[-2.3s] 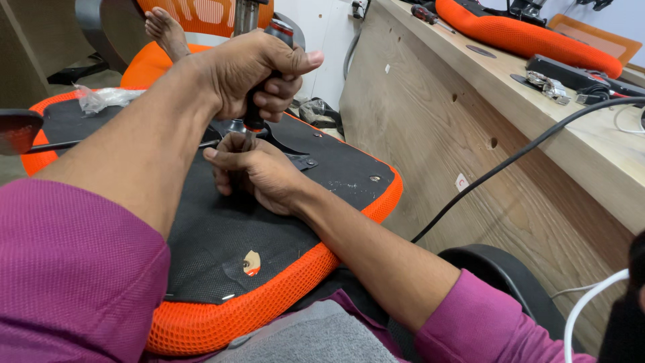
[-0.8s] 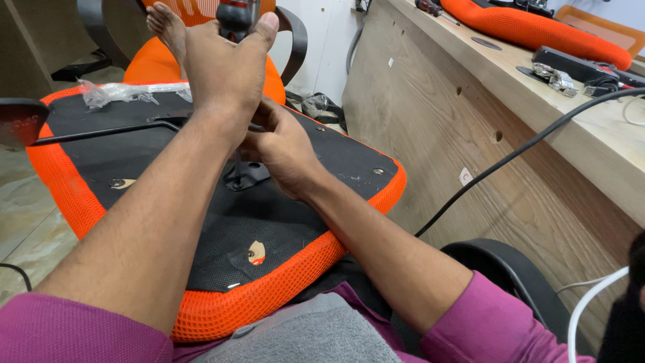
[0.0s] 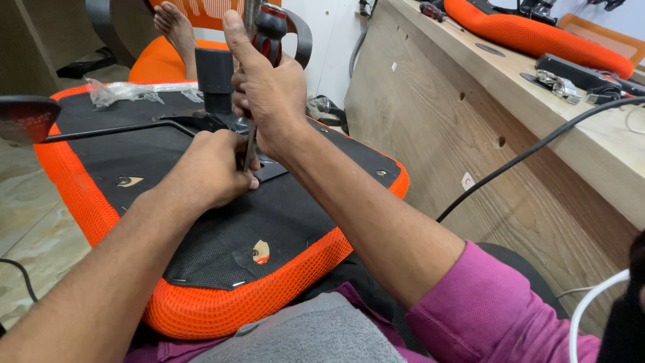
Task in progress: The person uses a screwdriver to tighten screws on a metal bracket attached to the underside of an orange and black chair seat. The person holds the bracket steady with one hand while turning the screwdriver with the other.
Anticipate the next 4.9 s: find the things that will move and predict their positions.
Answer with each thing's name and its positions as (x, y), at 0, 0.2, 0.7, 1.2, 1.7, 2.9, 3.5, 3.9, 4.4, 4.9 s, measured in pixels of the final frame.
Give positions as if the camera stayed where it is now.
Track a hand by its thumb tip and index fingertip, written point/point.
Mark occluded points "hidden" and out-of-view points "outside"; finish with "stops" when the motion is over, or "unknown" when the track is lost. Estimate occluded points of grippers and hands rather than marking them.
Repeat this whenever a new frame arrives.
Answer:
red and black screwdriver: (259, 91) (257, 90) (251, 85) (247, 88) (257, 92) (258, 90) (255, 89) (266, 96) (265, 94) (286, 85)
left hand: (255, 184)/(250, 171) (253, 189)/(244, 176) (257, 189)/(244, 175) (255, 191)/(243, 177) (256, 192)/(245, 176) (256, 190)/(246, 179) (255, 189)/(246, 180) (257, 190)/(251, 170) (258, 189)/(250, 177) (245, 183)/(237, 156)
right hand: (228, 23)/(246, 71) (222, 32)/(251, 73) (215, 42)/(256, 78) (209, 31)/(239, 77) (227, 5)/(257, 55) (229, 22)/(235, 65) (221, 11)/(259, 61) (244, 15)/(270, 63) (242, 24)/(247, 55) (256, 29)/(268, 71)

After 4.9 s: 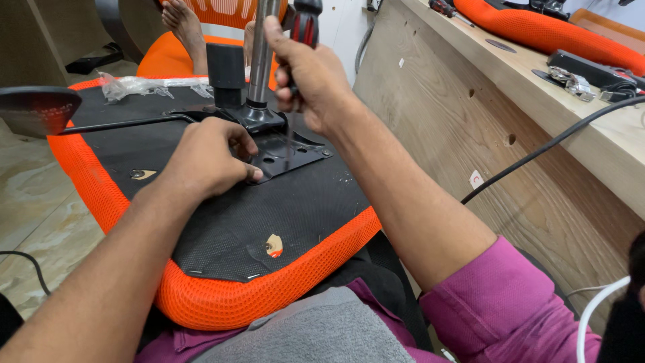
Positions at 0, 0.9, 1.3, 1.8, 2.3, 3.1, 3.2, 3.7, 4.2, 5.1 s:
red and black screwdriver: (297, 79) (312, 132) (313, 134) (312, 130) (299, 125) (316, 126) (324, 119) (319, 89) (311, 80) (315, 84)
orange and black chair seat with metal bracket: (232, 169) (231, 169) (231, 170) (233, 168) (228, 164) (216, 166) stops
left hand: (254, 176)/(247, 150) (251, 149)/(237, 143) (270, 159)/(230, 126) (247, 145)/(231, 118) (226, 132)/(213, 128) (285, 144)/(276, 123) (312, 154)/(288, 122) (306, 174)/(296, 164) (307, 169)/(296, 155) (309, 166)/(298, 152)
right hand: (269, 21)/(279, 64) (294, 142)/(304, 130) (291, 143)/(304, 134) (293, 144)/(308, 135) (283, 143)/(297, 136) (281, 120)/(289, 132) (293, 102)/(294, 116) (300, 43)/(300, 71) (292, 39)/(296, 65) (294, 75)/(294, 90)

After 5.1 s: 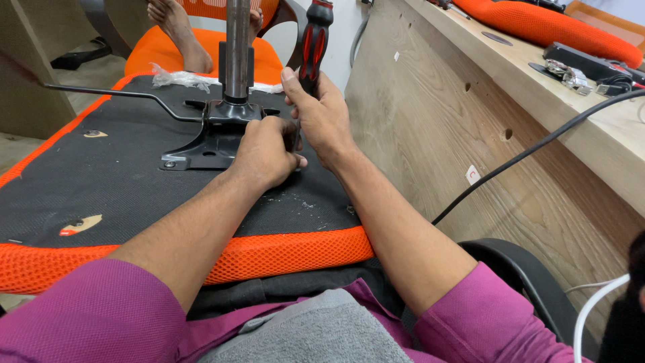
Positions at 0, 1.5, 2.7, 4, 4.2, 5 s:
red and black screwdriver: (308, 81) (288, 77) (303, 81) stops
right hand: (286, 72)/(287, 87) (272, 90)/(274, 76) (277, 23)/(300, 60) (283, 91)/(284, 79) (285, 90)/(285, 76) (285, 88)/(292, 79)

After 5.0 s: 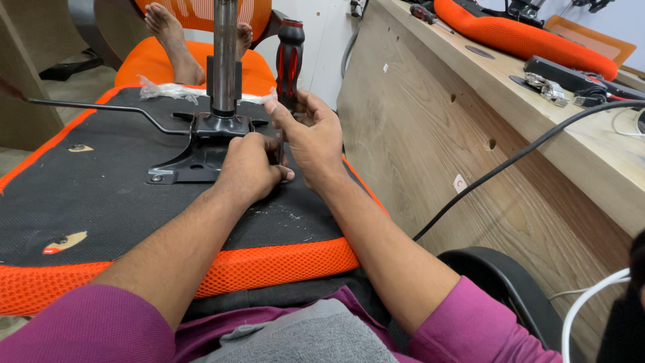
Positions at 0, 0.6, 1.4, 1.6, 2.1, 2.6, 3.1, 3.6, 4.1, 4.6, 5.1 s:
right hand: (271, 102)/(278, 93) (276, 104)/(278, 95) (271, 104)/(272, 95) (273, 102)/(272, 93) (276, 97)/(280, 88) (272, 101)/(275, 91) (272, 101)/(286, 96) (274, 103)/(278, 103) (284, 106)/(282, 106) (276, 65)/(281, 81) (284, 59)/(301, 102)

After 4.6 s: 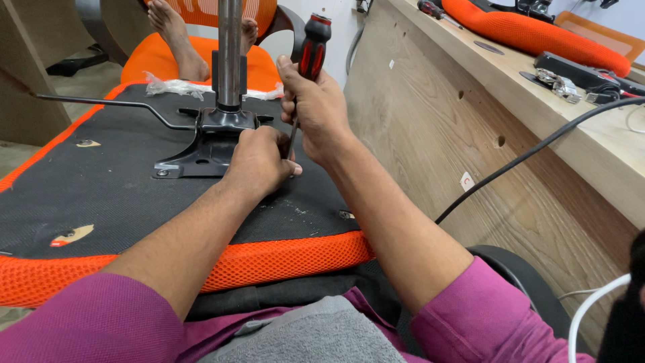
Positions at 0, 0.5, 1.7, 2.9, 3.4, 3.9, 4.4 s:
right hand: (283, 59)/(287, 75) (291, 53)/(307, 97) (280, 79)/(304, 85) (299, 84)/(300, 47) (294, 82)/(291, 69) (286, 77)/(289, 72) (295, 79)/(290, 68)

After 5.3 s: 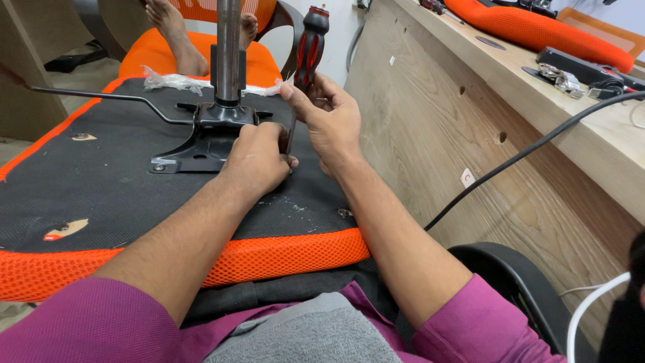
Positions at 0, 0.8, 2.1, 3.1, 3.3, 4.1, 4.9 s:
left hand: (295, 164)/(281, 151) (295, 165)/(281, 148) (297, 158)/(284, 147) (298, 162)/(279, 150) (294, 166)/(282, 148) (293, 164)/(284, 148) (117, 301)/(127, 290)

